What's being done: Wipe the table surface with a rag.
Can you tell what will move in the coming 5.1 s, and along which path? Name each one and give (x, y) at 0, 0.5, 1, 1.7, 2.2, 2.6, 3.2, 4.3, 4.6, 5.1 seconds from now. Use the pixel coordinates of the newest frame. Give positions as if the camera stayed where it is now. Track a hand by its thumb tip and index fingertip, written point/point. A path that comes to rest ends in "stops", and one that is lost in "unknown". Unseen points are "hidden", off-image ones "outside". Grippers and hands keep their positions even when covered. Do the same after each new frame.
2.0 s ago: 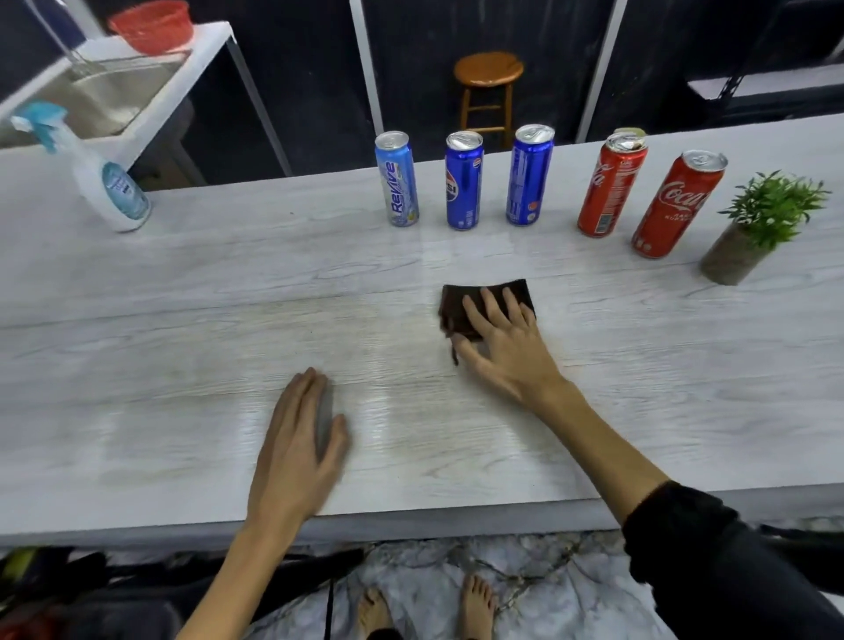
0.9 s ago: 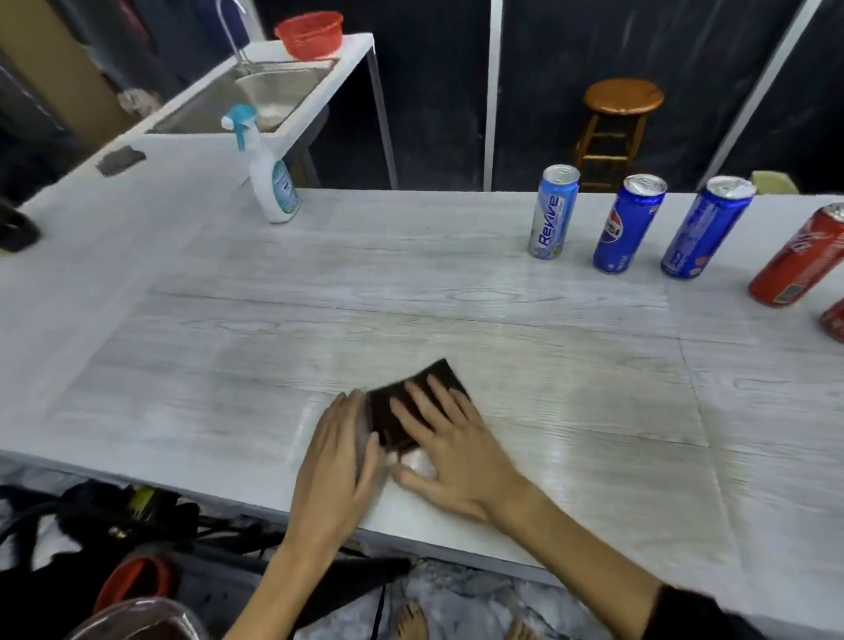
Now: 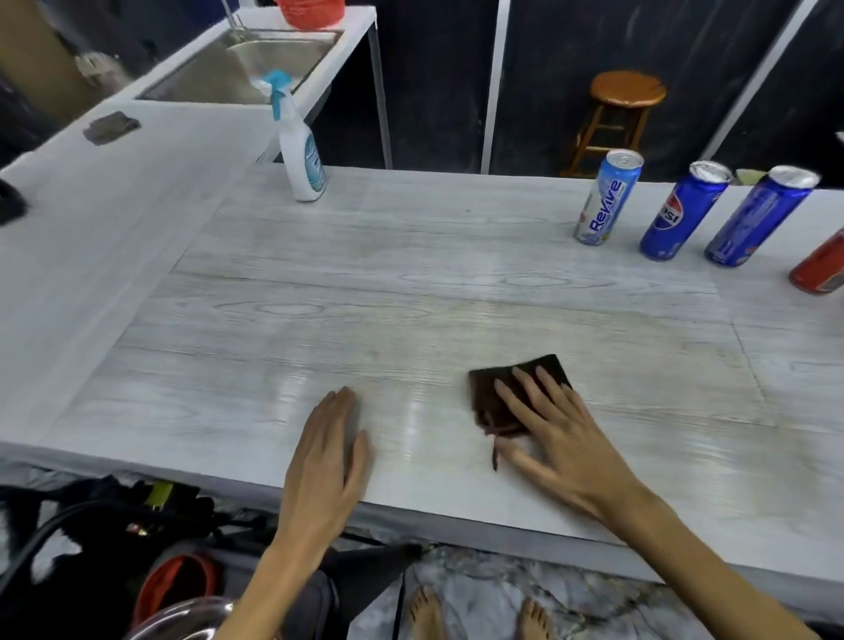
dark brown rag: (517, 392) (447, 444) (375, 449) (345, 368) (322, 366) (311, 400) (290, 408) (526, 419) (621, 376) (758, 424)
left hand: (363, 437)/(351, 396) (307, 427)/(290, 390) (273, 425)/(263, 387) (200, 446)/(191, 410) (201, 443)/(188, 410) (200, 429)/(192, 393) (202, 414)/(190, 383) (436, 412)/(416, 370) (503, 425)/(487, 384) (567, 438)/(545, 401)
right hand: (502, 442)/(503, 381) (446, 505)/(436, 436) (373, 516)/(359, 447) (331, 412)/(333, 361) (305, 410)/(307, 361) (307, 445)/(301, 394) (282, 462)/(273, 413) (517, 478)/(503, 414) (589, 408)/(592, 356) (735, 456)/(722, 398)

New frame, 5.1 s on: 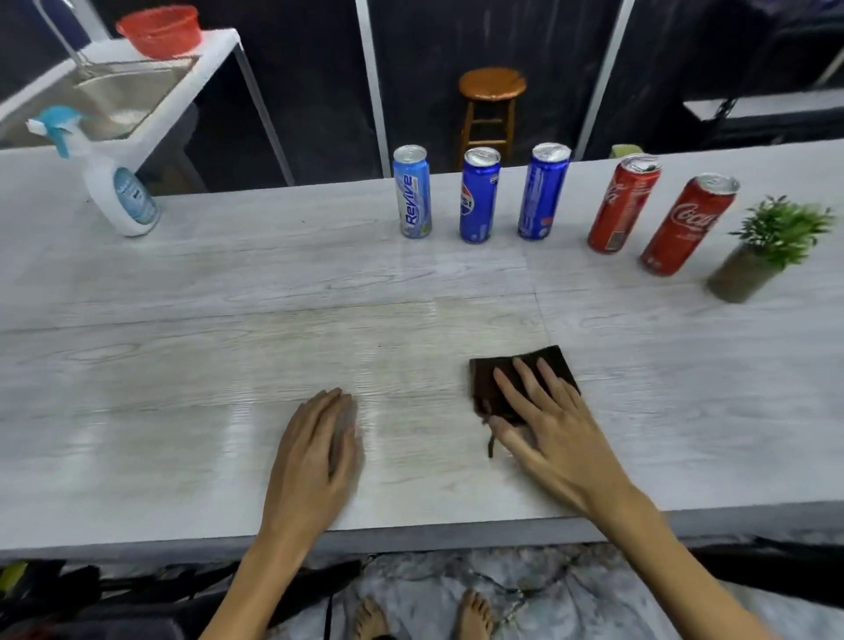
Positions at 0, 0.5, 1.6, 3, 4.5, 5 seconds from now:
dark brown rag: (521, 384) (556, 379) (369, 399) (243, 405) (205, 359) (142, 411)
left hand: (350, 433)/(347, 399) (380, 424)/(376, 389) (308, 414)/(300, 381) (132, 435)/(136, 403) (34, 476)/(28, 445) (16, 478)/(5, 454)
right hand: (496, 419)/(500, 365) (535, 420)/(537, 367) (354, 454)/(344, 400) (218, 459)/(221, 404) (183, 401)/(200, 355) (139, 455)/(131, 410)

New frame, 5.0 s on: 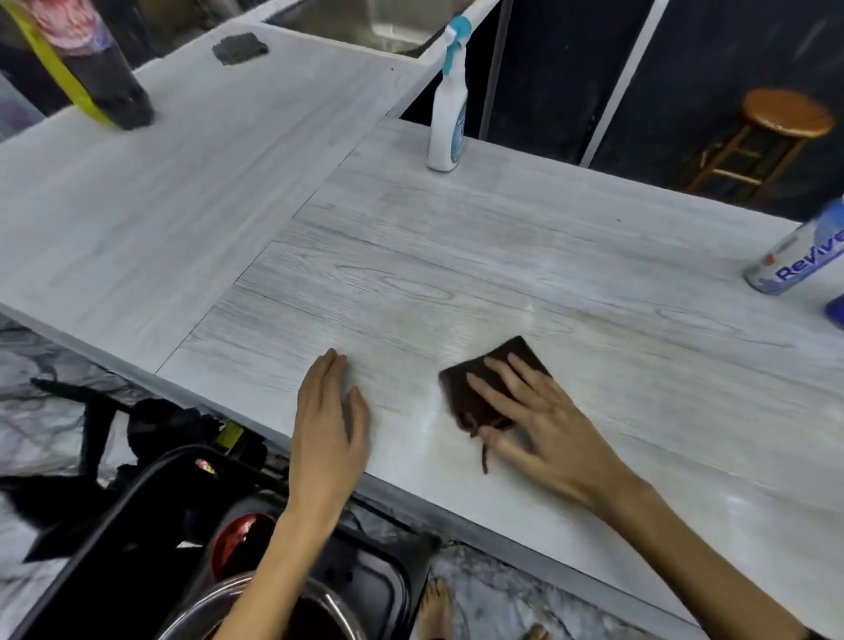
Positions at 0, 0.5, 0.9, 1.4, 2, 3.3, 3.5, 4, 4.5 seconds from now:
dark brown rag: (491, 383) (406, 390) (478, 457) (476, 446) (482, 484) outside outside outside outside
left hand: (354, 393)/(339, 360) (335, 394)/(326, 363) (414, 460)/(400, 425) (433, 453)/(418, 445) (431, 477)/(426, 468) outside outside outside outside
right hand: (484, 429)/(473, 374) (385, 443)/(378, 385) (482, 479)/(469, 415) (501, 406)/(504, 394) (501, 434)/(511, 420) outside outside outside outside

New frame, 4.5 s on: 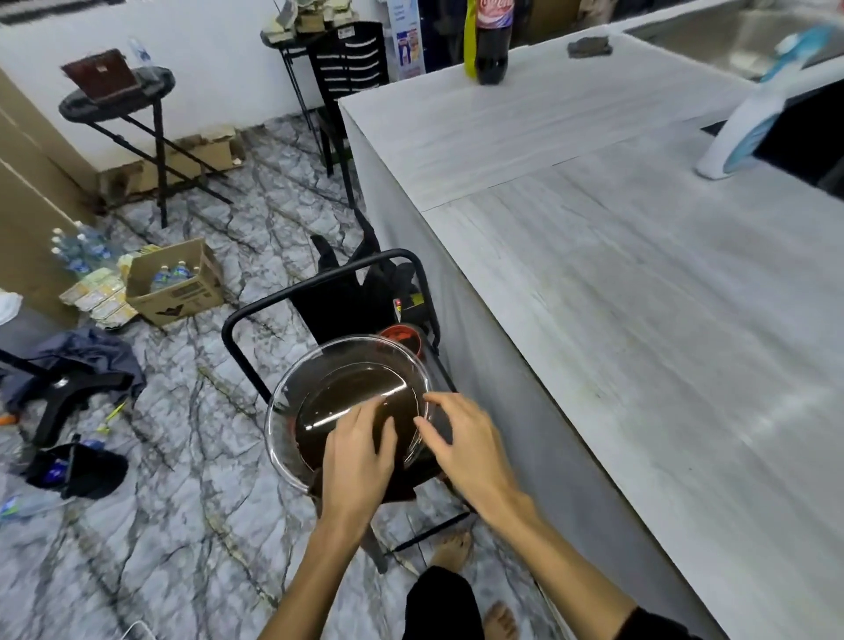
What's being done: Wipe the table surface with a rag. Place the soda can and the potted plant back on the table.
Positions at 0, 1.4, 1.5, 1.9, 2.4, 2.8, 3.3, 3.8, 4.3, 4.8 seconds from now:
light blue Revive can: hidden outside outside outside (758, 248) (733, 243) (717, 246) stops
dark blue Pepsi can: hidden outside outside outside outside outside (839, 305) stops
left hand: (390, 420)/(386, 398) outside outside outside (786, 268)/(772, 231) (762, 258)/(748, 225) (841, 389)/outside outside outside outside
right hand: (417, 417)/(422, 392) outside outside outside (827, 307)/outside (802, 306)/outside outside outside outside outside

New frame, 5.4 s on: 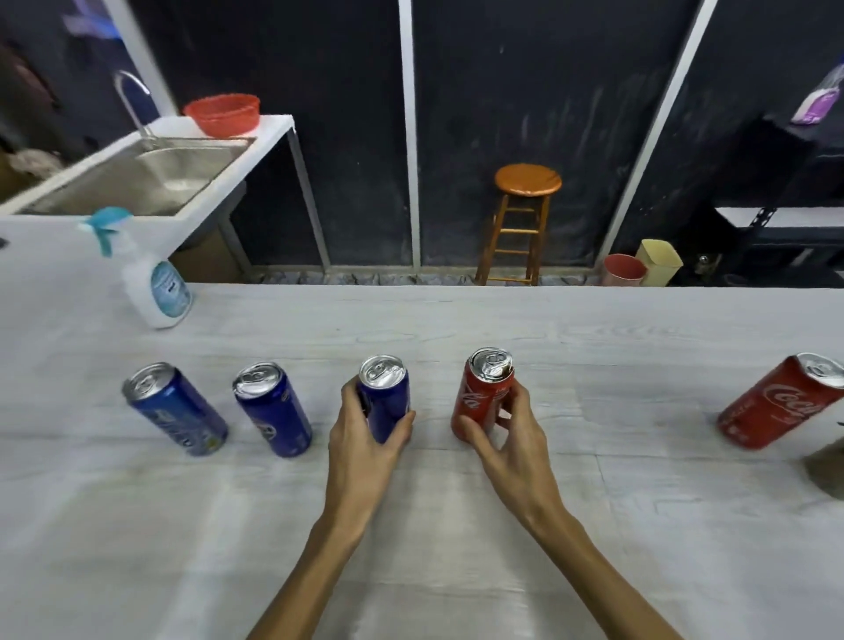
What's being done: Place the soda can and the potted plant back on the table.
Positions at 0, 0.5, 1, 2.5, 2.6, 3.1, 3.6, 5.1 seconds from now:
dark blue Pepsi can: (385, 396) (369, 407) stops
red Coca-Cola can: (483, 395) (457, 410) stops
red Coca-Cola can: (781, 401) (781, 401) (781, 401) (647, 409) (609, 413) (569, 417) stops
small potted green plant: (828, 467) (828, 467) (828, 467) (828, 467) (828, 467) (828, 467) (828, 467) (587, 493)
left hand: (414, 415)/(375, 379) (395, 425)/(353, 387) (481, 491)/(474, 465) (562, 503)/(555, 467) (543, 514)/(536, 479) (533, 541)/(528, 503) (655, 542)/(648, 496) (482, 594)/(466, 533)
right hand: (462, 418)/(494, 372) (436, 439)/(467, 392) (555, 450)/(594, 412) (608, 427)/(648, 401) (576, 436)/(612, 404) (542, 446)/(575, 402) (723, 476)/(760, 461) (551, 529)/(594, 493)

